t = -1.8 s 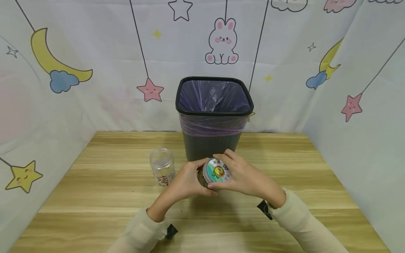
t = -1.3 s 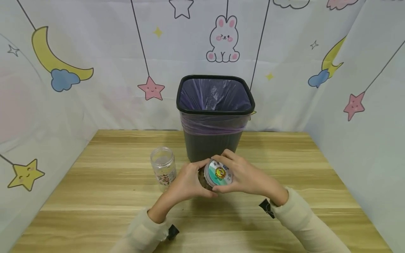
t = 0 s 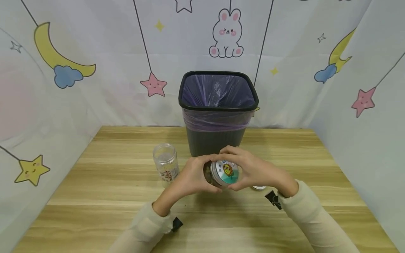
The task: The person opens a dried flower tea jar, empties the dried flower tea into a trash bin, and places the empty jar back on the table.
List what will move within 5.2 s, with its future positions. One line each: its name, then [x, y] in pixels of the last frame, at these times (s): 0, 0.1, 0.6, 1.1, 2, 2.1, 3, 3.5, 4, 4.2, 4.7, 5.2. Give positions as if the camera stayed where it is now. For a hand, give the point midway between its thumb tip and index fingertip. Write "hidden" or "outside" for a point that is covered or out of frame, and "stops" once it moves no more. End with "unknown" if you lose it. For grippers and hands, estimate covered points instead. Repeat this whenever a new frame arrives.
short clear plastic tea jar: [211, 173] [211, 173] [211, 169] [210, 172] [210, 172] [210, 172] [210, 170] [211, 170] [210, 170] [210, 169] [213, 166] [212, 162]
jar lid with cartoon label: [227, 171] [227, 170] [226, 166] [227, 169] [234, 169] [236, 169] [237, 173] [234, 181] stops
left hand: [218, 172] [218, 171] [217, 170] [215, 171] [211, 173] [210, 173] [206, 171] [206, 171] [206, 171] [207, 170] [209, 168] [209, 164]
right hand: [216, 173] [214, 171] [213, 166] [217, 173] [224, 170] [226, 170] [226, 173] [225, 180] [224, 183] [223, 183] [230, 172] [252, 134]

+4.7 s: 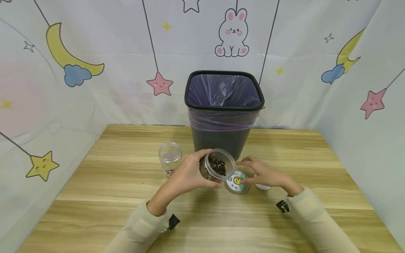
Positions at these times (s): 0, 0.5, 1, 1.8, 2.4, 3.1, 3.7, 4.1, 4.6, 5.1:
short clear plastic tea jar: [217, 165] [216, 161] [214, 154] [205, 141] [188, 127] [176, 93] [180, 73] [189, 71] [193, 73] [196, 74]
left hand: [214, 167] [214, 164] [213, 158] [204, 144] [188, 130] [176, 95] [182, 77] [187, 74] [189, 74] [192, 74]
right hand: [235, 171] [257, 134] [261, 92] [253, 89] stops

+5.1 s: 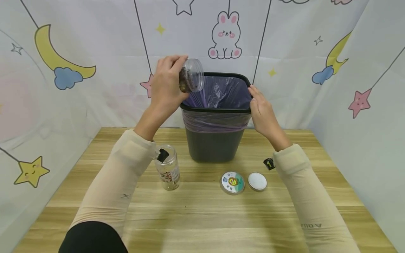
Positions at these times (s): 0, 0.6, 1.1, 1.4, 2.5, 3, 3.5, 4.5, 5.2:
left hand: [185, 76] [188, 75] [186, 74] [186, 73] [189, 67] stops

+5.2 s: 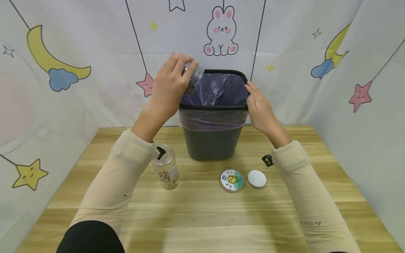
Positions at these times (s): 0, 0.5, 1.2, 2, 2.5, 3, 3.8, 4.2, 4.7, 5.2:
left hand: [185, 67] [184, 67] [188, 67] [189, 65] [188, 65] [193, 71] [189, 71] [185, 69] [185, 77] [185, 80]

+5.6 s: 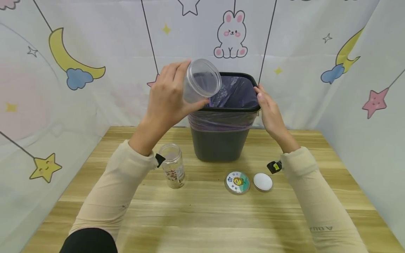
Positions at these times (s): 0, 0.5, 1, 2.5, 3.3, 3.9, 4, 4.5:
short clear plastic tea jar: [201, 82] [204, 93] [210, 114] [212, 168] [210, 171] [210, 173] [210, 173] hidden
left hand: [197, 84] [202, 96] [210, 117] [209, 169] [208, 171] stops
right hand: [252, 92] [259, 94] [261, 102] [262, 142] [258, 154] stops

